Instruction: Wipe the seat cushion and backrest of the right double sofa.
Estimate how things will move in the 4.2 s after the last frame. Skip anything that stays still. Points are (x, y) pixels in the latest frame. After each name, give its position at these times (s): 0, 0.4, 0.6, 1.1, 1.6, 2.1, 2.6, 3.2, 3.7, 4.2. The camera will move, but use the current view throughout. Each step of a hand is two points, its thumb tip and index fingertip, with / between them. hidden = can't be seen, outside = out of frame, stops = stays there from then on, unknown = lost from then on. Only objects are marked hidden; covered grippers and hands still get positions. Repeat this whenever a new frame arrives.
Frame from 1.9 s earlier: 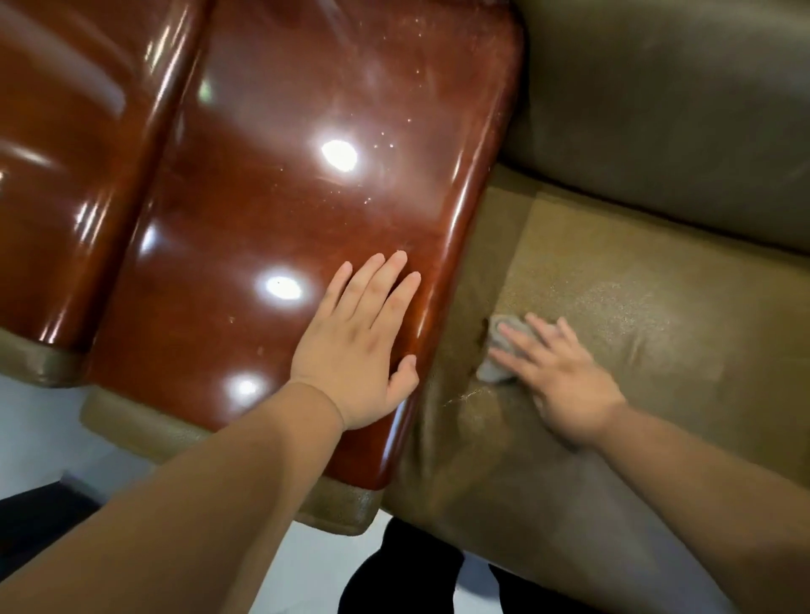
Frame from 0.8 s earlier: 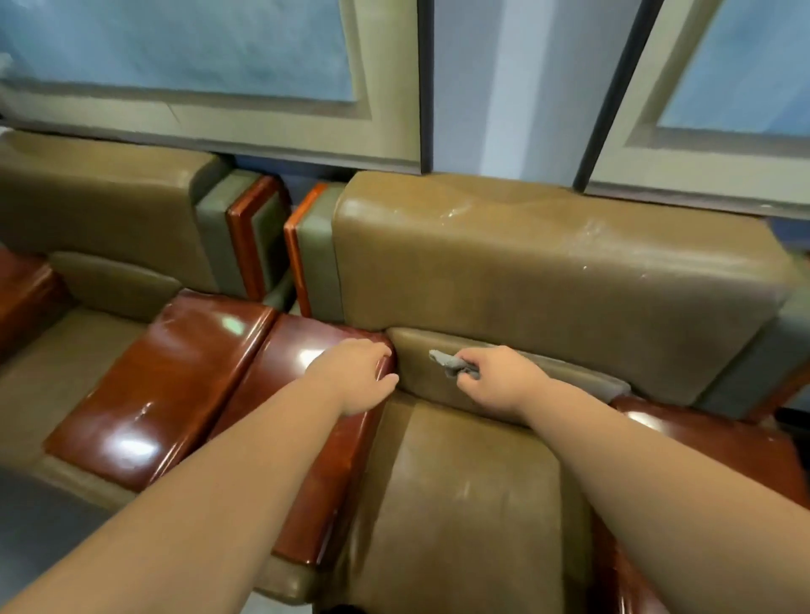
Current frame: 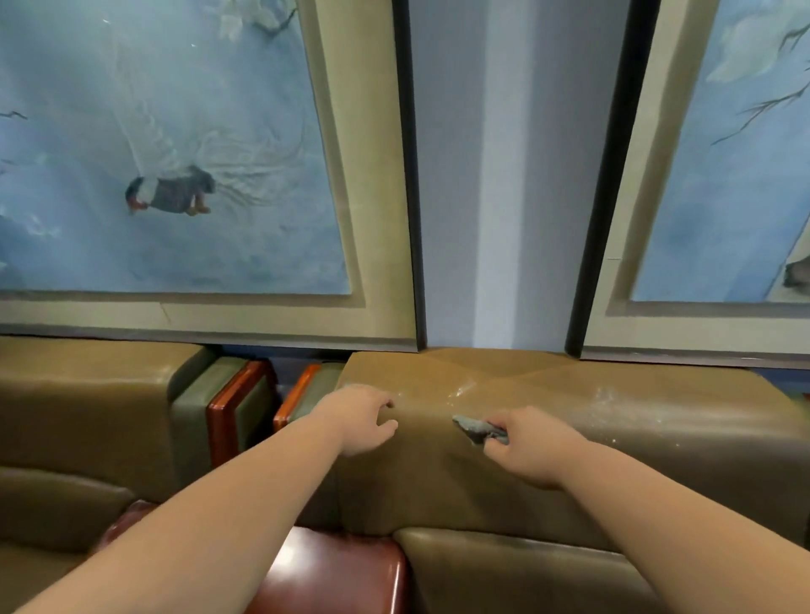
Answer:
gray cleaning cloth: (480, 430) (387, 418) (368, 407) (378, 404) (376, 402) (369, 381) (401, 377) (411, 402) (452, 360) (439, 360)
left hand: (398, 419)/(395, 397) (338, 412)/(336, 394) (341, 397)/(334, 376) (346, 411)/(339, 376) (345, 413)/(333, 378) (345, 412)/(335, 379) (346, 410)/(334, 377) (396, 368)/(394, 358) (396, 373)/(394, 367) (395, 374)/(392, 368)
right hand: (485, 439)/(478, 440) (394, 429)/(387, 419) (370, 428)/(367, 402) (377, 412)/(372, 392) (372, 412)/(368, 389) (364, 377)/(361, 359) (387, 368)/(397, 354) (409, 409)/(403, 387) (445, 355)/(454, 341) (432, 359)/(434, 339)

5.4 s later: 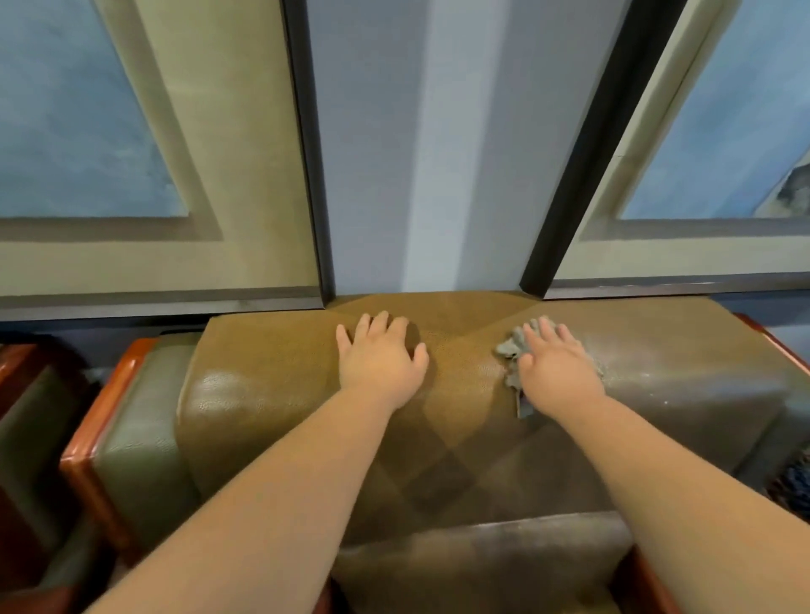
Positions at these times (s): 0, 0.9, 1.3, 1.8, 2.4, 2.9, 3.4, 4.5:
gray cleaning cloth: (529, 361) (461, 317) (476, 349) (485, 370) (616, 364) (630, 368) (602, 323) (696, 368)
left hand: (419, 341)/(401, 320) (414, 344)/(400, 327) (413, 346)/(400, 329) (413, 343)/(399, 328) (414, 343)/(400, 326) (529, 340)/(507, 319) (531, 345)/(508, 320) (529, 347)/(506, 323)
right hand: (526, 348)/(524, 322) (434, 325)/(430, 303) (457, 348)/(452, 320) (470, 384)/(459, 348) (610, 350)/(604, 337) (624, 347)/(625, 326) (574, 315)/(583, 299) (689, 363)/(687, 342)

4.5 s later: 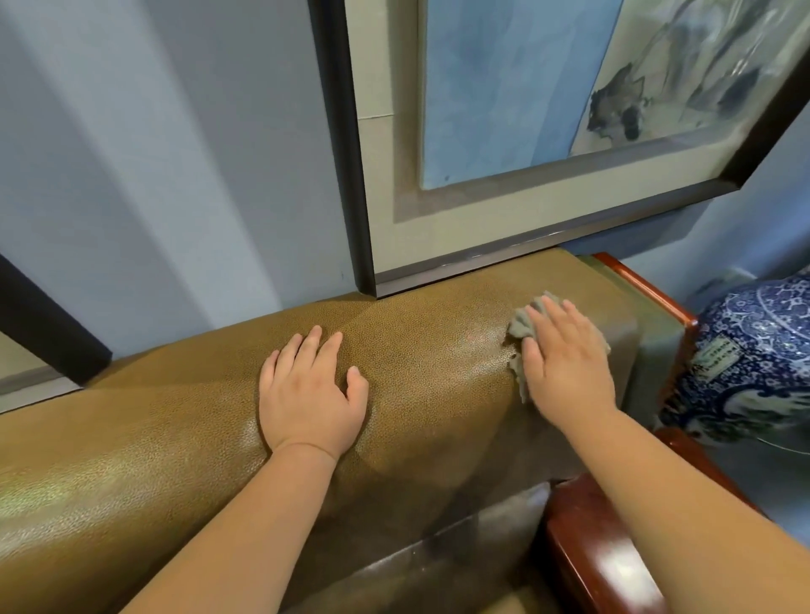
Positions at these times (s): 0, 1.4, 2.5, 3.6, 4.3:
gray cleaning cloth: (542, 339) (554, 270) (576, 344) (533, 407) (617, 423)
left hand: (351, 368)/(332, 340) (437, 358)/(419, 325) (439, 355)/(422, 322) (462, 369)/(456, 328) (547, 376)/(565, 326)
right hand: (530, 338)/(532, 310) (519, 268)/(527, 251) (551, 358)/(573, 314) (508, 400)/(560, 385) (614, 405)/(630, 421)

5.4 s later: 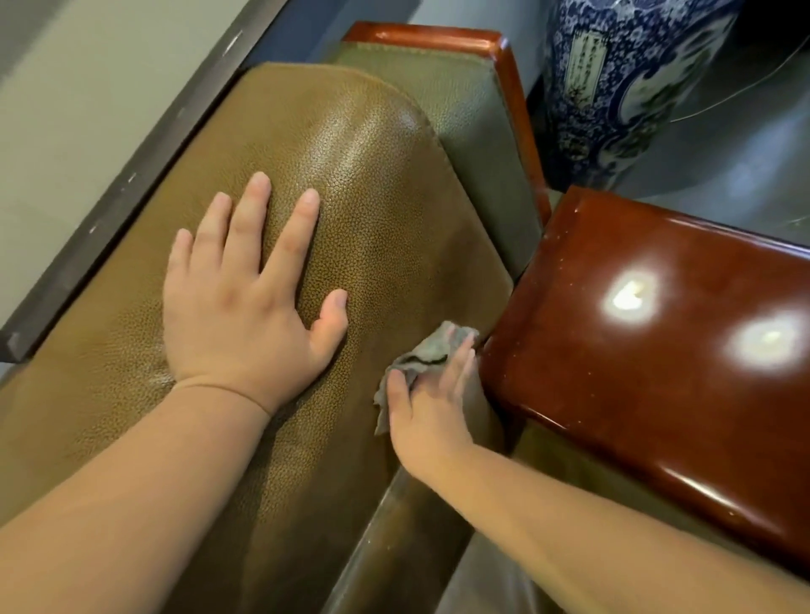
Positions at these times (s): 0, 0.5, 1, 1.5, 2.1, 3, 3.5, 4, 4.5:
gray cleaning cloth: (424, 365) (414, 252) (439, 250) (404, 244) (238, 465) (250, 563) (277, 526) (337, 486) (373, 452)
left hand: (333, 283)/(299, 193) (331, 285)/(298, 194) (337, 291)/(303, 197) (215, 382)/(234, 308) (169, 467)/(138, 371) (174, 459)/(119, 374) (172, 466)/(119, 379) outside/(154, 530) (210, 597)/(181, 523)
right hand: (394, 364)/(440, 329) (389, 273)/(414, 203) (416, 252)/(457, 214) (367, 255)/(422, 219) (183, 493)/(276, 406) (199, 608)/(288, 494) (235, 546)/(315, 469) (302, 498)/(370, 444) (346, 467)/(403, 429)

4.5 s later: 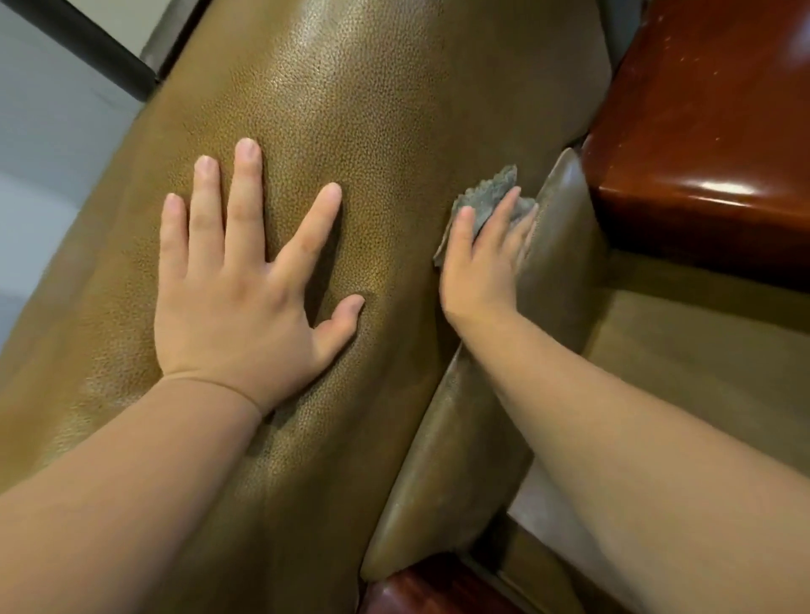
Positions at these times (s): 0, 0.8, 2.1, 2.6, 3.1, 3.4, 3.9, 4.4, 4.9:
gray cleaning cloth: (485, 210) (456, 271) (377, 428) (387, 350) (275, 299) (259, 445) (200, 506) (284, 552) outside
left hand: (350, 289)/(323, 186) (349, 291)/(322, 185) (226, 479)/(184, 391) (233, 479)/(187, 394) (208, 476)/(130, 390) (154, 542)/(108, 437) outside outside outside
right hand: (460, 214)/(512, 192) (422, 278)/(476, 245) (348, 449)/(409, 390) (351, 368)/(408, 325) (220, 342)/(272, 254) (223, 485)/(240, 380) (145, 563)/(222, 452) (251, 587)/(306, 518) outside/(347, 585)

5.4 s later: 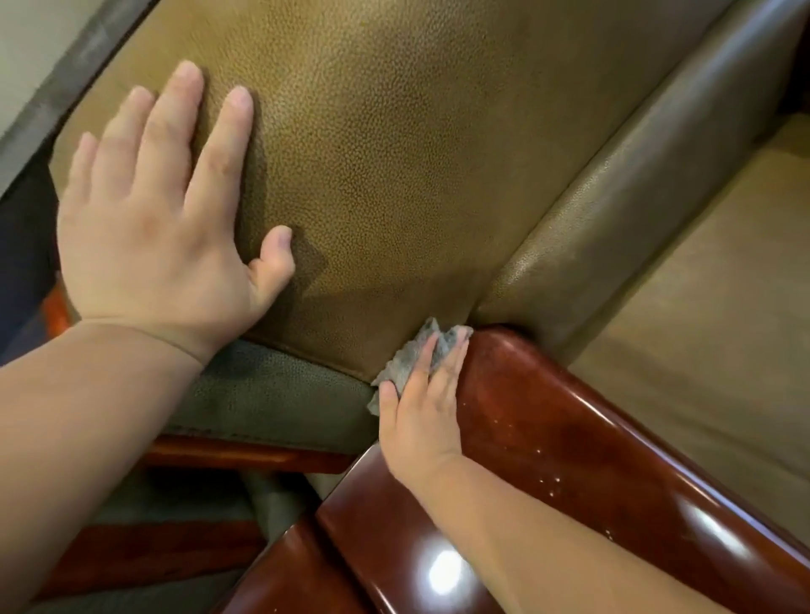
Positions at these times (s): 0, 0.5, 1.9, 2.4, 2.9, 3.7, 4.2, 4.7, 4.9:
gray cleaning cloth: (419, 360) (638, 301) (585, 256) (633, 196) (699, 120) (710, 139) (739, 133) (770, 95) (709, 164)
left hand: (278, 219)/(226, 94) (290, 222)/(212, 91) (581, 180)/(627, 115) (576, 182)/(624, 110) (656, 153)/(668, 98) (658, 173)/(700, 103) stops
right hand: (386, 382)/(438, 340) (624, 314)/(663, 266) (551, 267)/(599, 229) (603, 205)/(653, 162) (663, 137)/(724, 83) (704, 136)/(745, 125) (738, 121)/(755, 136) (771, 84)/(794, 89) (709, 150)/(721, 159)

